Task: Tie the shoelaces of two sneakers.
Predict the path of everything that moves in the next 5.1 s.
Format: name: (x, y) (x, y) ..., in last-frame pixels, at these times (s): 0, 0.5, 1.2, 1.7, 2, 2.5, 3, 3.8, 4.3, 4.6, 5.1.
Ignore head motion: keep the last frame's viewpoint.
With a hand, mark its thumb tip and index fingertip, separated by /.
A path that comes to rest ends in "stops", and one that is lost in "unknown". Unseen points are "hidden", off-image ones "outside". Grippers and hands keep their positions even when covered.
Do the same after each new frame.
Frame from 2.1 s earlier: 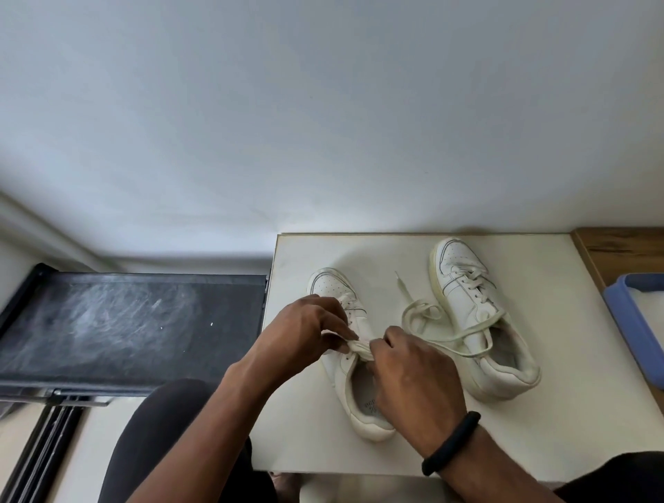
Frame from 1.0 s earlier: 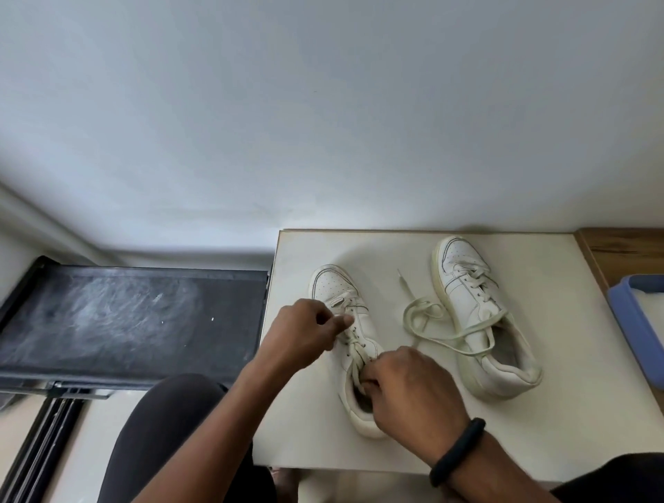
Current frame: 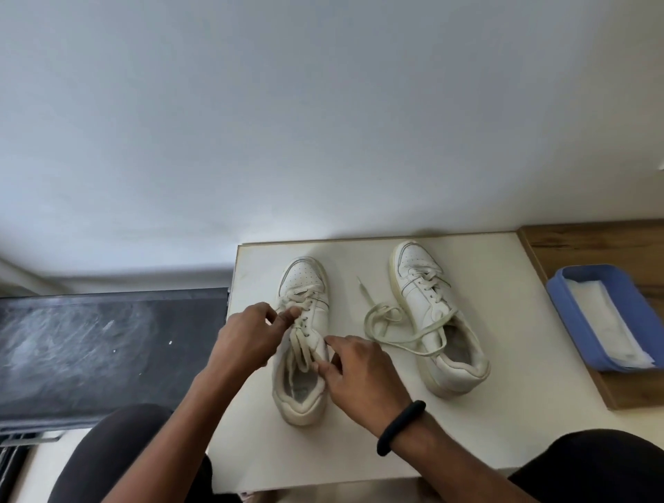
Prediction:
white sneaker: (302, 342) (330, 327) stops
white sneaker: (437, 317) (437, 317) (388, 348) (385, 347) (390, 351) (402, 353) (398, 356) (394, 357) (395, 353) (398, 356) (393, 354)
left hand: (300, 303)/(278, 327) (465, 351)/(442, 306) (392, 371)/(379, 326) (379, 364)/(374, 354) (376, 361)/(363, 372) (360, 298)/(358, 315) (311, 270)/(320, 271) (401, 344)/(367, 365) (389, 327)/(392, 334) (399, 349)/(406, 343) (384, 338)/(388, 327)
right hand: (313, 355)/(320, 344) (469, 340)/(464, 295) (405, 374)/(402, 335) (396, 354)/(389, 350) (393, 365)/(407, 361) (436, 298)/(450, 327) (508, 250)/(504, 263) (413, 356)/(409, 348) (463, 290)/(448, 301) (419, 279)/(408, 302) (412, 319)/(392, 315)

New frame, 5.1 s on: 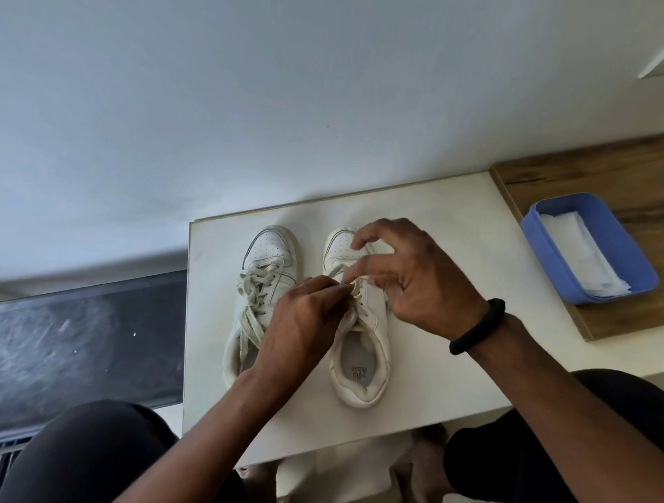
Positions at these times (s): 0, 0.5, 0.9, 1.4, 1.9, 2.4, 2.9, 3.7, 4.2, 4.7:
left hand: (347, 302)/(350, 290) (349, 302)/(343, 303) (347, 303)/(341, 294) (344, 298)/(347, 299) (334, 294)/(335, 320) (346, 297)/(346, 320) (339, 296)/(340, 319) (325, 307)/(330, 305) (322, 291)/(317, 298) (269, 268)/(245, 275)
right hand: (374, 278)/(349, 277) (362, 273)/(361, 270) (358, 296)/(352, 297) (350, 311)/(349, 307) (348, 319)/(349, 314) (347, 305)/(367, 318) (339, 307)/(355, 319) (440, 202)/(457, 222) (451, 206)/(431, 216) (452, 213)/(440, 220)

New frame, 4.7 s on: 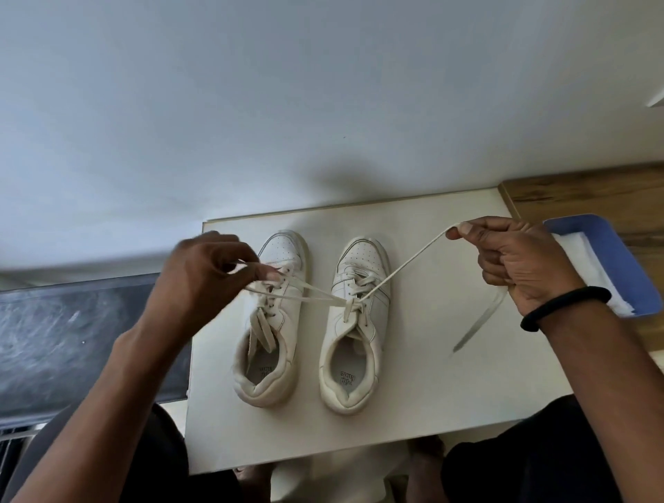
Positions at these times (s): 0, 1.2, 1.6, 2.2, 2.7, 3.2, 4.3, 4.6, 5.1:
left hand: (284, 271)/(259, 277) (346, 318)/(343, 315) (320, 309)/(322, 309) (323, 310)/(323, 311) (325, 304)/(328, 302) (345, 281)/(340, 291) (350, 296)/(359, 293) (354, 294)/(344, 284) (356, 292)/(345, 298)
right hand: (462, 227)/(450, 233) (365, 316)/(383, 323) (389, 326)/(393, 342) (399, 299)/(403, 315) (408, 338)/(410, 348) (413, 277)/(405, 281) (364, 291)/(369, 288) (360, 289)/(358, 285) (363, 297)/(349, 287)

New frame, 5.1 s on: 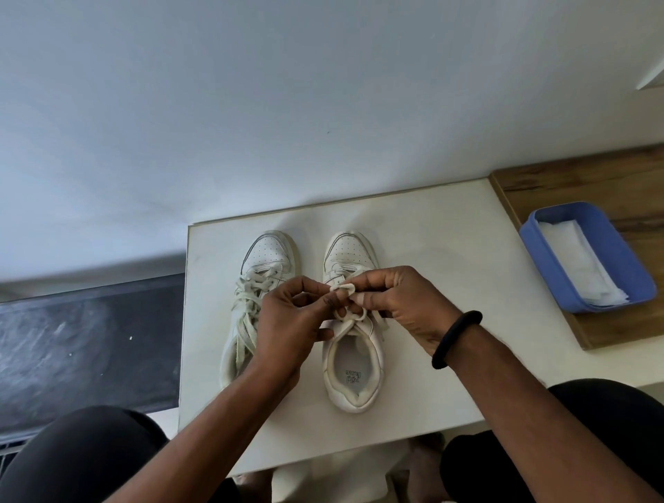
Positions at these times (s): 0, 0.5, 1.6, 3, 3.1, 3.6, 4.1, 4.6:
right hand: (353, 297)/(339, 287) (357, 278)/(351, 292) (351, 299)/(345, 303) (349, 296)/(343, 311) (347, 292)/(341, 305) (363, 291)/(359, 296) (383, 304)/(386, 313) (384, 289)/(381, 288)

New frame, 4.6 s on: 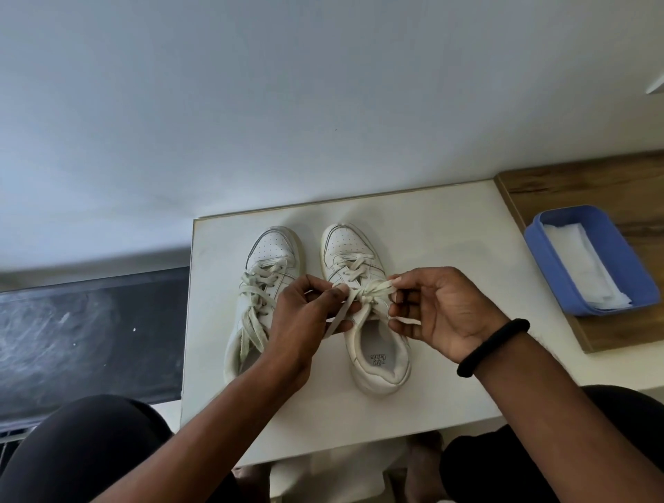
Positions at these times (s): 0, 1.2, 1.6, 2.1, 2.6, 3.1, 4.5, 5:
left hand: (344, 288)/(338, 294) (325, 287)/(320, 292) (322, 283)/(315, 294) (314, 293)/(306, 303) (322, 287)/(310, 301) (251, 279)/(244, 289) (223, 203)/(240, 213) (267, 220)/(279, 211)
right hand: (390, 287)/(387, 285) (416, 301)/(417, 306) (418, 296)/(421, 303) (418, 298)/(420, 294) (410, 308)/(406, 305) (413, 260)/(410, 265) (351, 301)/(353, 288) (359, 302)/(346, 298)

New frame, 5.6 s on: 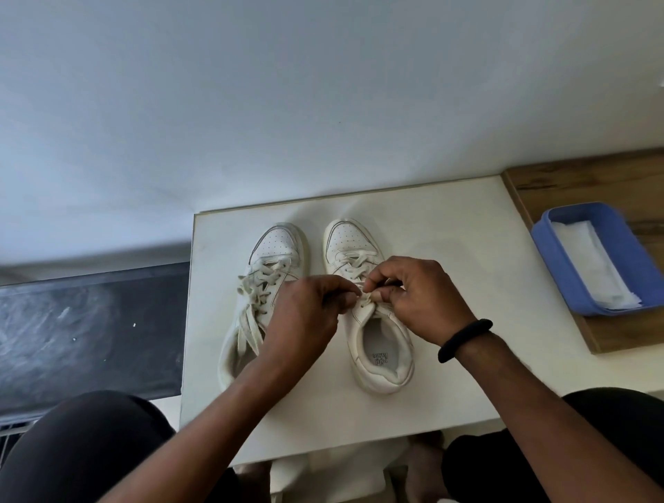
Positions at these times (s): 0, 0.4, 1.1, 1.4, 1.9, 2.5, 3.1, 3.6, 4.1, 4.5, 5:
left hand: (346, 294)/(359, 292) (347, 293)/(360, 292) (349, 292)/(351, 289) (350, 288)/(347, 286) (348, 289)/(351, 288) (342, 295)/(355, 288) (354, 290)/(358, 273) (349, 295)/(370, 275) (347, 296)/(370, 281) (355, 297)/(362, 291) (343, 296)/(339, 292)
right hand: (373, 294)/(365, 290) (371, 292)/(364, 291) (367, 295)/(363, 290) (363, 297)/(361, 289) (367, 295)/(363, 291) (366, 292)/(364, 288) (365, 291)/(363, 284) (356, 301)/(370, 298) (388, 317)/(402, 336) (416, 353)/(425, 365) (430, 370)/(432, 385)

